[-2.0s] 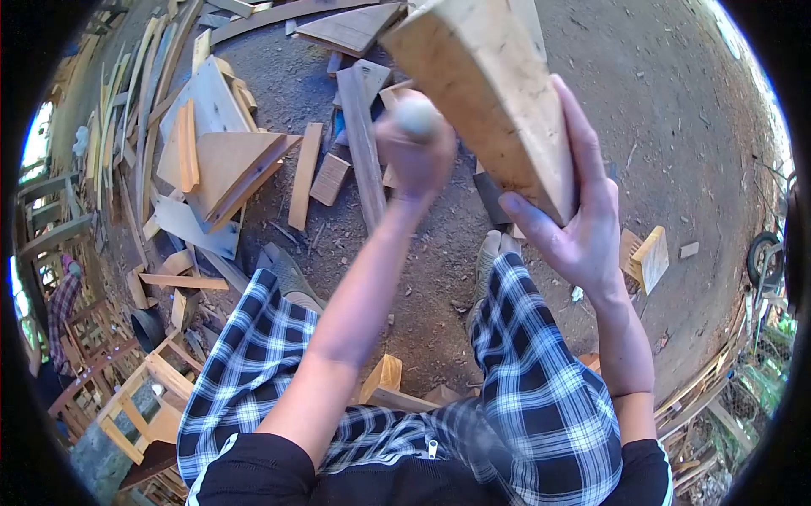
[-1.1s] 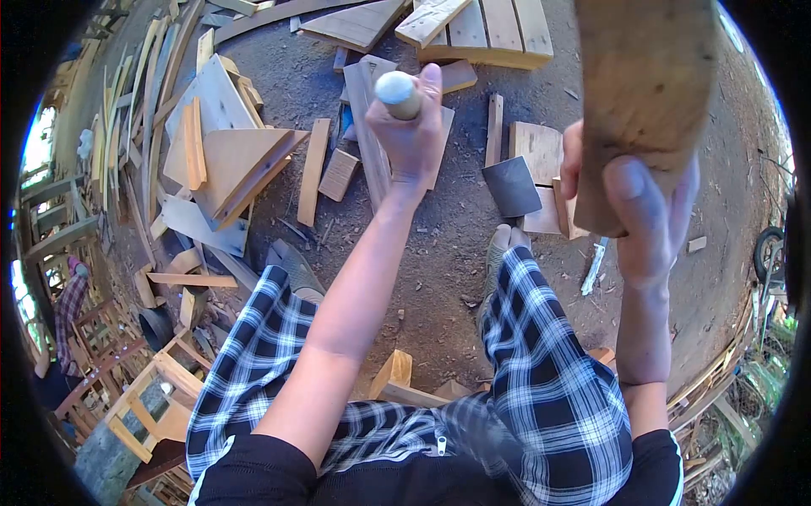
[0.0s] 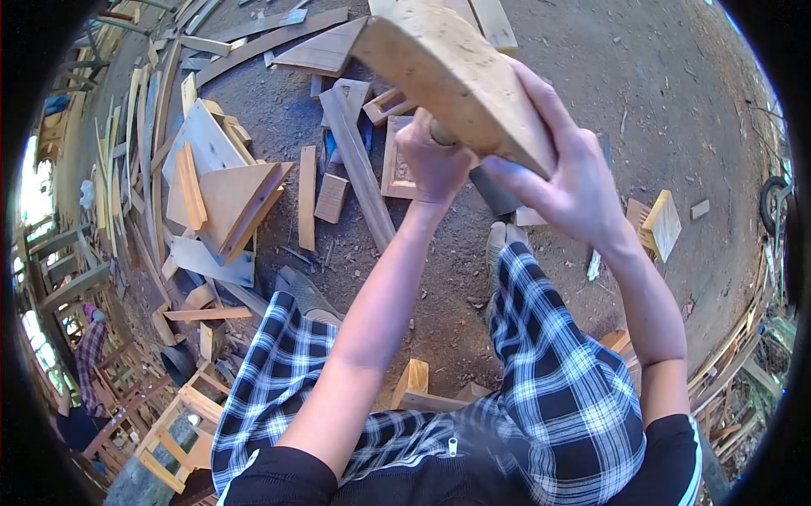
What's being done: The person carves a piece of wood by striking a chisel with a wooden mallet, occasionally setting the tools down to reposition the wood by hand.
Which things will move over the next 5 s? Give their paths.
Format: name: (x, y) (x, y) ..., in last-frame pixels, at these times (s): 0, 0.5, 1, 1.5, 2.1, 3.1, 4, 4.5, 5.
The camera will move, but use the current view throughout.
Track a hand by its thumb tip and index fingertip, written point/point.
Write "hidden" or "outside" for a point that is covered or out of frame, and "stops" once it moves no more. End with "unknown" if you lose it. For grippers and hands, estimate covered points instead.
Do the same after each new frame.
thick wooden mallet block: (456, 86) (555, 107) (538, 106) (499, 104) (383, 82) (504, 96) (382, 94) (497, 66) (487, 88)
wooden-handled chisel: (441, 133) (487, 141) (330, 142) (350, 139) (390, 134) (350, 143) (400, 131) (427, 126) (455, 136)
left hand: (472, 124)/(459, 106) (525, 124)/(513, 126) (322, 94)/(327, 123) (357, 101)/(363, 120) (422, 110)/(410, 98) (348, 98)/(353, 125) (410, 110)/(402, 99) (450, 105)/(434, 114) (485, 106)/(466, 121)
right hand: (500, 169)/(512, 69) (562, 151)/(579, 102) (543, 152)/(564, 101) (513, 160)/(539, 93) (454, 165)/(461, 38) (518, 157)/(543, 84) (442, 167)/(436, 55) (501, 141)/(543, 4) (515, 166)/(541, 60)

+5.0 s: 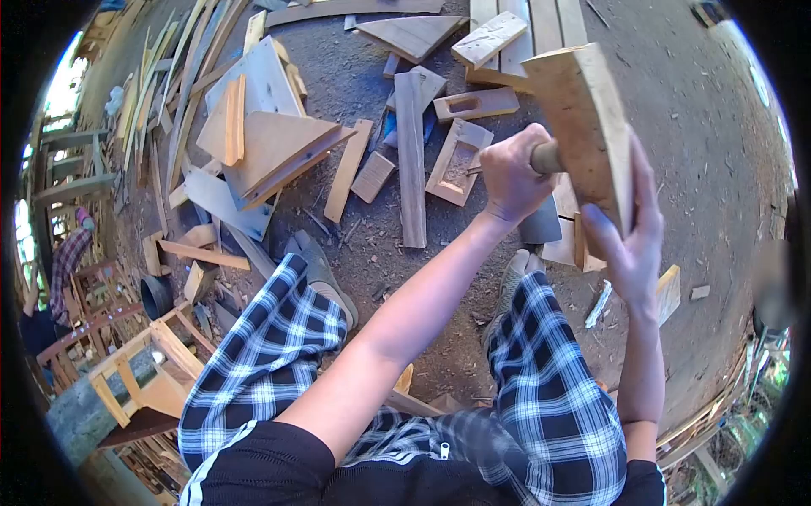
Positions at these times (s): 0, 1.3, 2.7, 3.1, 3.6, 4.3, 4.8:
thick wooden mallet block: (585, 133) (581, 157) (610, 149) (586, 161) (589, 152) (578, 154) (525, 104)
wooden-handled chisel: (530, 161) (389, 136) (408, 109) (428, 111) (419, 117) (418, 118) (496, 149)
left hand: (565, 144)/(544, 150) (393, 91)/(395, 112) (426, 71)/(425, 98) (458, 82)/(454, 110) (443, 81)/(441, 112) (441, 88)/(439, 114) (535, 127)/(514, 142)
right hand: (587, 207)/(636, 127) (570, 209)/(604, 161) (592, 217)/(642, 158) (572, 228)/(620, 164) (577, 227)/(624, 159) (571, 226)/(613, 155) (540, 196)/(581, 99)

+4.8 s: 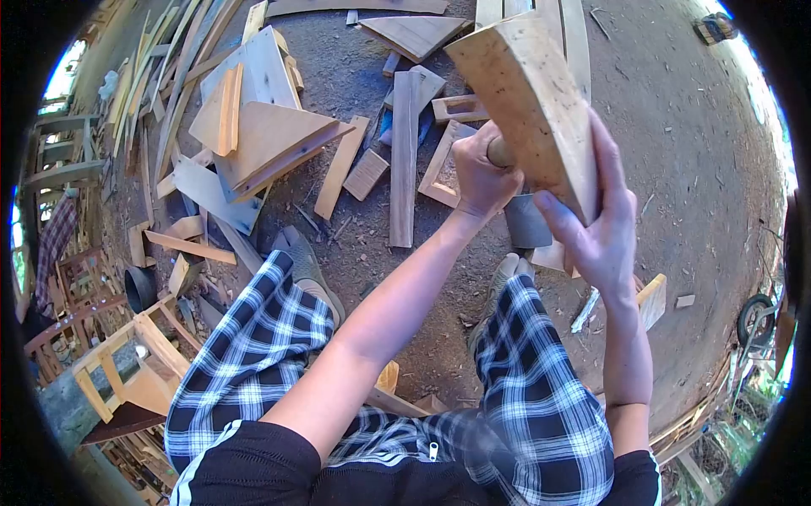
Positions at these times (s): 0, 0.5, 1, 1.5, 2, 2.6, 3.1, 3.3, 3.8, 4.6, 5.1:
thick wooden mallet block: (532, 111) (600, 151) (603, 158) (648, 136) (559, 132) (583, 151) (583, 104) (528, 99) (577, 133) (624, 136) (566, 136)
wooden-handled chisel: (497, 153) (532, 187) (425, 120) (497, 142) (515, 164) (416, 131) (467, 131) (467, 137) (403, 127) (468, 138) (520, 180)
left hand: (537, 134)/(515, 147) (568, 174)/(549, 181) (453, 88)/(448, 116) (531, 121)/(517, 130) (548, 158)/(534, 156) (434, 89)/(429, 122) (507, 116)/(490, 124) (506, 129)/(488, 132) (418, 86)/(417, 109) (497, 117)/(488, 138) (545, 162)/(532, 170)
right hand: (541, 203)/(587, 110) (583, 219)/(633, 158) (590, 213)/(629, 162) (594, 213)/(654, 139) (558, 216)/(609, 137) (578, 207)/(610, 153) (573, 217)/(632, 100) (543, 201)/(583, 100) (571, 206)/(613, 138) (602, 222)/(645, 124) (562, 220)/(613, 138)

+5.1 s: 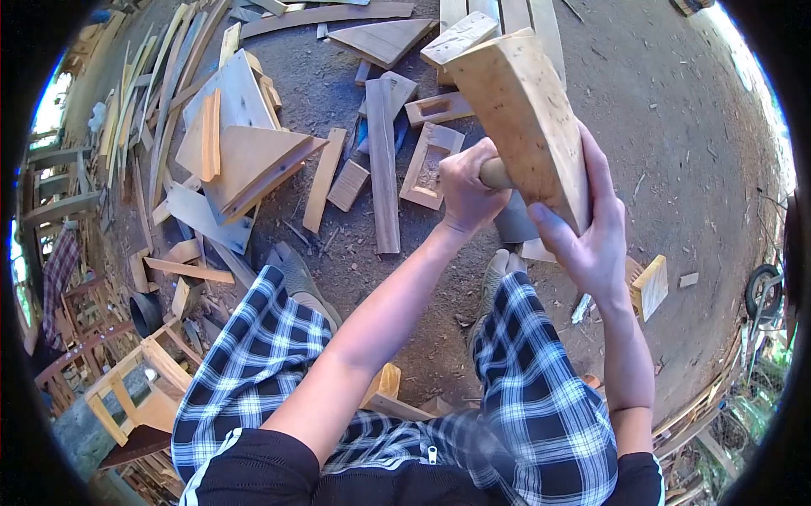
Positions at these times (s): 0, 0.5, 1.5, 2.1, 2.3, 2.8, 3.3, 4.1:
thick wooden mallet block: (526, 124) (547, 135) (590, 137) (537, 152) (537, 152) (542, 150) (533, 134) (551, 143)
wooden-handled chisel: (492, 175) (383, 145) (485, 165) (371, 146) (382, 144) (401, 142) (472, 167) (383, 145)
left hand: (516, 153)/(502, 163) (393, 101)/(392, 134) (516, 149)/(492, 159) (382, 103)/(383, 136) (398, 105)/(396, 138) (432, 113)/(425, 136) (504, 148)/(479, 160) (402, 104)/(397, 138)
right hand: (531, 211)/(578, 119) (548, 203)/(583, 133) (573, 221)/(627, 145) (537, 222)/(572, 148) (538, 220)/(570, 149) (543, 221)/(573, 147) (537, 224)/(581, 134) (548, 211)/(584, 140)

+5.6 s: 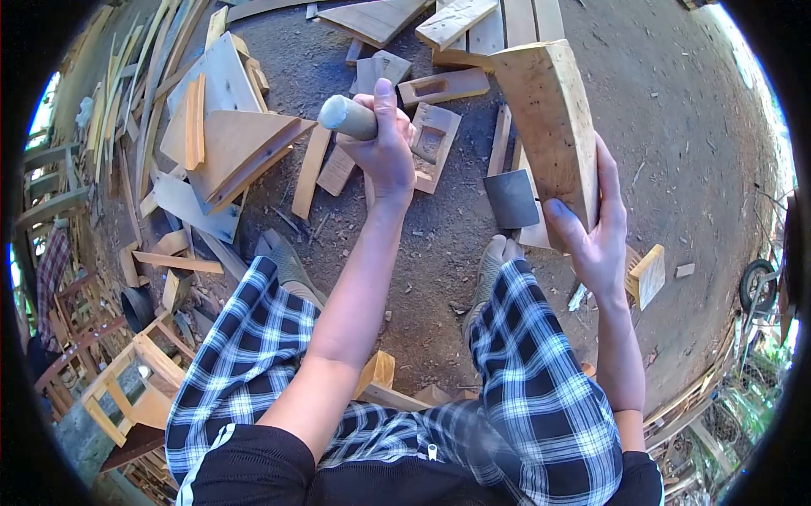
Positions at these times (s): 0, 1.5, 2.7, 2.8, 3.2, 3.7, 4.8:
thick wooden mallet block: (551, 133) (573, 113) (584, 193) (584, 190) (582, 192) (619, 177) (725, 82)
wooden-handled chisel: (367, 129) (450, 151) (466, 222) (469, 222) (454, 170) (531, 194) (629, 99)
wood block with wide rectangular mortise: (431, 147) (431, 147) (523, 153) (519, 160) (505, 146) (462, 150) (462, 150)
left hand: (384, 82)/(384, 122) (475, 134)/(469, 147) (471, 155)/(494, 172) (473, 151)/(495, 172) (493, 185)/(474, 167) (533, 207)/(525, 184) (661, 313)/(654, 337)
right hand: (550, 205)/(591, 131) (567, 206)/(619, 112) (573, 223)/(605, 197) (576, 222)/(608, 197) (571, 226)/(605, 199) (614, 211)/(589, 181) (712, 105)/(720, 74)

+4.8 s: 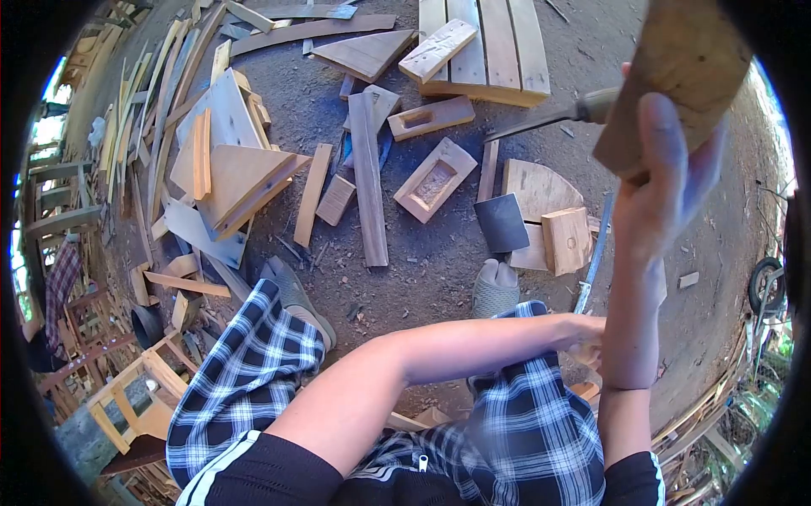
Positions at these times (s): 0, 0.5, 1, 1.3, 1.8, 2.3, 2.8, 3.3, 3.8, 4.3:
thick wooden mallet block: (678, 70) (589, 67) (541, 77) (520, 81) (490, 86) (480, 94) (525, 92) (428, 100) (526, 109) (528, 144)
wooden-handled chisel: (577, 113) (528, 125) (496, 148) (487, 162) (571, 98) (576, 106) (572, 142) (540, 130) (403, 132) (398, 140)
left hand: (653, 324)/(647, 350) (628, 335)/(629, 346) (621, 323)/(623, 335) (619, 311)/(622, 322) (614, 299)/(619, 309) (607, 288)/(614, 298) (438, 212)/(411, 165) (494, 208)/(480, 160) (423, 124)/(434, 125) (410, 99)/(406, 137)
right hand: (659, 98)/(677, 64) (560, 107)/(596, 65) (514, 133)/(562, 67) (497, 144)/(553, 72) (469, 163)/(531, 78) (471, 170)/(532, 86) (500, 169)/(553, 117) (452, 192)/(490, 119) (529, 195)/(553, 135) (524, 217)/(549, 170)

